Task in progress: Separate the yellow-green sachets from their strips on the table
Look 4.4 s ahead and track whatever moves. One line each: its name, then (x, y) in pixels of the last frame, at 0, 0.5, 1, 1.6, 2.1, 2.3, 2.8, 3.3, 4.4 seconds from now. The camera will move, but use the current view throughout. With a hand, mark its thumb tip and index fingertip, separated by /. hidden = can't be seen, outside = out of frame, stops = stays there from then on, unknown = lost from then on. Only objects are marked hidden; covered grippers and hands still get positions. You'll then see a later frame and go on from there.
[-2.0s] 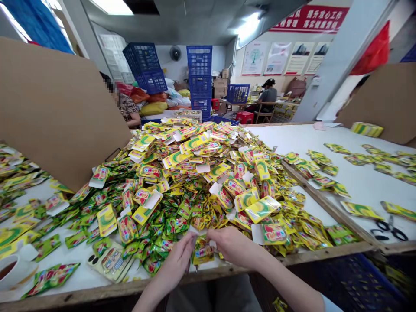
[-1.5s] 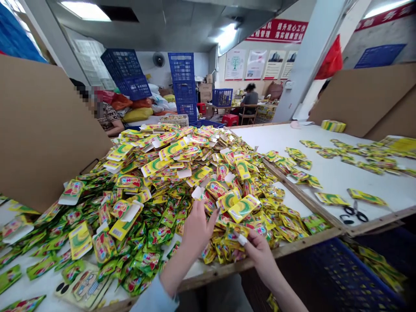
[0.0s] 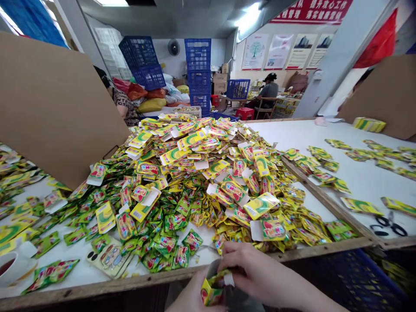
yellow carton: (212, 289) (219, 295) hidden hidden hidden hidden hidden hidden hidden
yellow carton: (220, 195) (220, 195) (220, 195) (220, 195) (220, 195) (221, 196) (185, 247) (201, 270) (297, 187)
bunch of yellow and green sachets: hidden hidden hidden (199, 234) (222, 227) (239, 222) (231, 223) (207, 253) hidden
left hand: outside/(233, 270) outside/(237, 273) (194, 238)/(192, 230) (194, 234)/(197, 232) (210, 220)/(212, 217) (216, 194)/(211, 195) (190, 230)/(194, 225) (218, 287)/(212, 263) (199, 263)/(208, 240)
right hand: (233, 276)/(215, 287) (238, 304)/outside (273, 213)/(266, 202) (218, 239)/(210, 241) (221, 230)/(219, 226) (233, 227)/(235, 219) (232, 223)/(230, 218) (218, 256)/(203, 255) (310, 201)/(303, 195)

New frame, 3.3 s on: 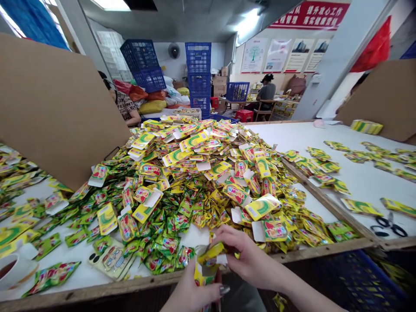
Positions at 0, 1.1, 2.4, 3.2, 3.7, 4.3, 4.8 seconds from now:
yellow carton: (205, 271) (300, 188) hidden hidden hidden hidden hidden
yellow carton: (142, 195) (142, 195) (142, 195) (135, 190) (154, 220) (205, 264) (217, 281)
bunch of yellow and green sachets: hidden hidden (202, 244) (224, 245) (229, 237) (212, 251) hidden
left hand: (223, 287)/(216, 264) (204, 264)/(212, 241) (196, 242)/(200, 231) (141, 202)/(154, 190) (167, 218)/(165, 207) (222, 279)/(218, 251) (229, 303)/(231, 269)
right hand: (223, 257)/(209, 255) (313, 202)/(306, 196) (212, 246)/(206, 243) (222, 241)/(222, 242) (232, 236)/(228, 232) (228, 256)/(213, 260) (240, 281)/(227, 296)

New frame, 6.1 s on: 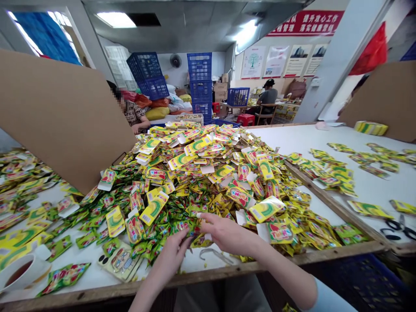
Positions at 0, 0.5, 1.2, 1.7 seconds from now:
yellow carton: (154, 208) (154, 208) (176, 225) (211, 266)
bunch of yellow and green sachets: (194, 227) (206, 235) (228, 217) (217, 249)
left hand: (189, 237)/(194, 231) (200, 236)/(203, 236) (184, 224)/(185, 220) (232, 288)/(225, 261)
right hand: (216, 235)/(204, 238) (207, 233)/(203, 225) (229, 220)/(228, 213) (230, 259)/(222, 269)

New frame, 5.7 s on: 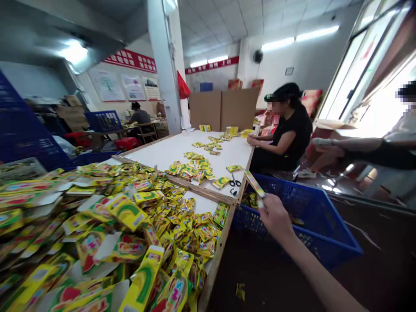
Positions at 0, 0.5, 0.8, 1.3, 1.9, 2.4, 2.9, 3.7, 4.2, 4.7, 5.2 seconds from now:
yellow carton: outside outside outside outside outside outside outside hidden hidden hidden (196, 177)
right hand: (260, 203)/(256, 201) outside outside outside outside unknown

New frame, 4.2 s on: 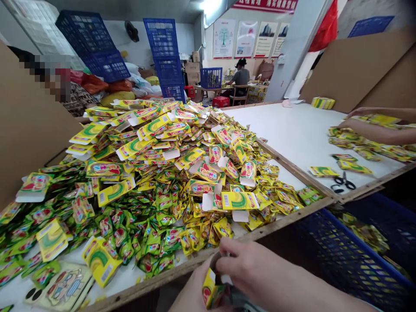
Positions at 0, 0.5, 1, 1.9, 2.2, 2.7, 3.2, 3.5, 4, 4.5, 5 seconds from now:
yellow carton: (213, 286) (218, 290) (319, 141) hidden hidden hidden hidden hidden hidden hidden hidden
yellow carton: (212, 202) (212, 202) (212, 202) (212, 202) (212, 202) (210, 198) (165, 243) (197, 261) (199, 276) (216, 284) (299, 157)
bunch of yellow and green sachets: hidden hidden hidden (177, 245) (197, 238) (243, 209) (212, 241) (197, 232) (204, 257) hidden hidden
left hand: (237, 309)/(230, 256) (242, 306)/(234, 258) (171, 241)/(166, 228) (169, 246)/(169, 234) (196, 245)/(187, 232) (196, 203)/(197, 201) (181, 238)/(184, 227) (217, 272)/(211, 255) (218, 294)/(214, 265) (236, 311)/(232, 252) (174, 243)/(181, 234)
right hand: (234, 274)/(224, 288) (233, 301)/(219, 311) (309, 155)/(309, 145) (182, 232)/(174, 237) (195, 240)/(193, 230) (247, 217)/(241, 210) (216, 241)/(210, 238) (207, 233)/(203, 227) (227, 254)/(209, 256) (231, 296)/(220, 310) (254, 202)/(254, 198)

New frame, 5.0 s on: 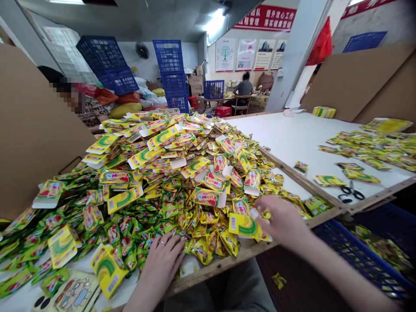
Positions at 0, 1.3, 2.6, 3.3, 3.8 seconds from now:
yellow carton: (248, 227) (251, 230) (234, 303) (318, 157) (318, 157)
left hand: (179, 253)/(186, 244) (235, 243)/(255, 231) outside/(249, 274) (150, 273)/(165, 247) unknown
right hand: (259, 211)/(258, 207) (290, 250)/(285, 243) (251, 300)/outside (240, 243)/(237, 232) (221, 237)/(216, 239)

